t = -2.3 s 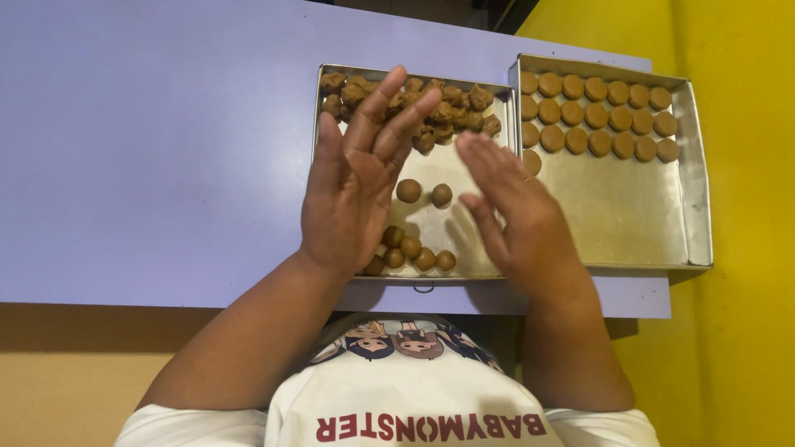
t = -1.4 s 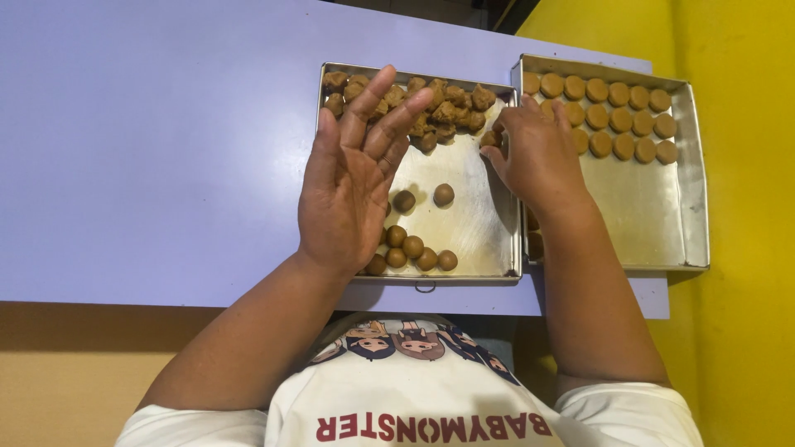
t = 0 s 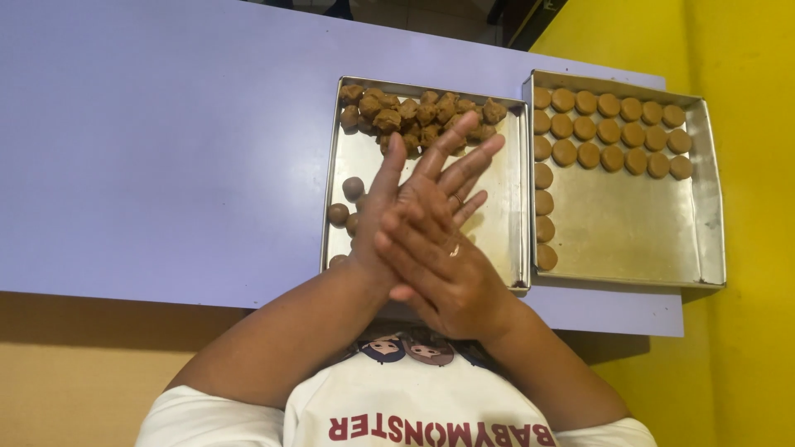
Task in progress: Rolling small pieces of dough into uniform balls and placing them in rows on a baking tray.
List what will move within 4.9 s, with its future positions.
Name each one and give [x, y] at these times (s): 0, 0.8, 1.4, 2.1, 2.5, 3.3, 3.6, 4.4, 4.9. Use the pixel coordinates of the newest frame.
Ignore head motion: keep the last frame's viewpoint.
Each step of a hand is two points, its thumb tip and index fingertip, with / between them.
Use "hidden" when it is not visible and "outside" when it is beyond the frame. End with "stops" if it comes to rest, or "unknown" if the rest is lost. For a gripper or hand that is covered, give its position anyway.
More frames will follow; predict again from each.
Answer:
left hand: [390, 138]/[469, 114] [396, 131]/[477, 107] [350, 115]/[441, 76] [337, 115]/[421, 72] [349, 115]/[434, 75] [380, 126]/[459, 99] [357, 113]/[438, 80] [367, 119]/[452, 90] [401, 137]/[479, 116]
right hand: [387, 289]/[383, 241] [399, 264]/[406, 212] [397, 296]/[388, 246] [411, 277]/[407, 220] [406, 285]/[407, 235] [394, 310]/[381, 257] [415, 279]/[416, 225] [396, 305]/[390, 251] [395, 273]/[400, 216]

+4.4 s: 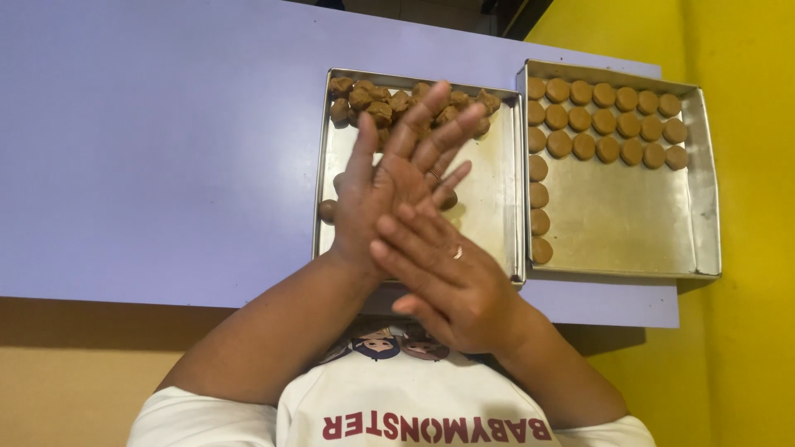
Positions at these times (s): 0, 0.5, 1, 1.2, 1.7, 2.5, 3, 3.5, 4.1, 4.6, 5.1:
small brown dough piece: hidden hidden [412, 208] [413, 209] [416, 213] [416, 202] hidden hidden hidden [410, 221] [423, 233]
left hand: [357, 115]/[444, 83] [391, 132]/[473, 110] [350, 116]/[439, 84] [380, 131]/[467, 106] [368, 126]/[456, 97] [350, 114]/[435, 78] [356, 121]/[444, 86] [385, 132]/[465, 105] [347, 117]/[431, 79] [353, 118]/[441, 89] [354, 124]/[430, 93]
right hand: [390, 305]/[382, 250] [389, 271]/[392, 214] [424, 247]/[427, 196] [373, 302]/[370, 249] [416, 247]/[427, 190] [426, 246]/[431, 190] [389, 310]/[378, 253] [394, 264]/[400, 208] [399, 293]/[394, 241] [459, 239]/[466, 178] [420, 253]/[418, 222]

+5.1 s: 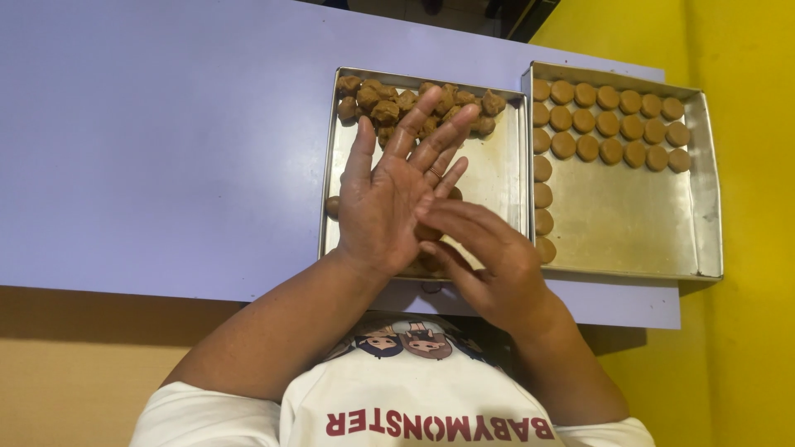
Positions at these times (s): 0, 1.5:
small brown dough piece: [429, 228] [479, 211]
left hand: [363, 120]/[437, 91] [411, 76]/[472, 47]
right hand: [425, 249]/[424, 217] [465, 109]/[449, 108]

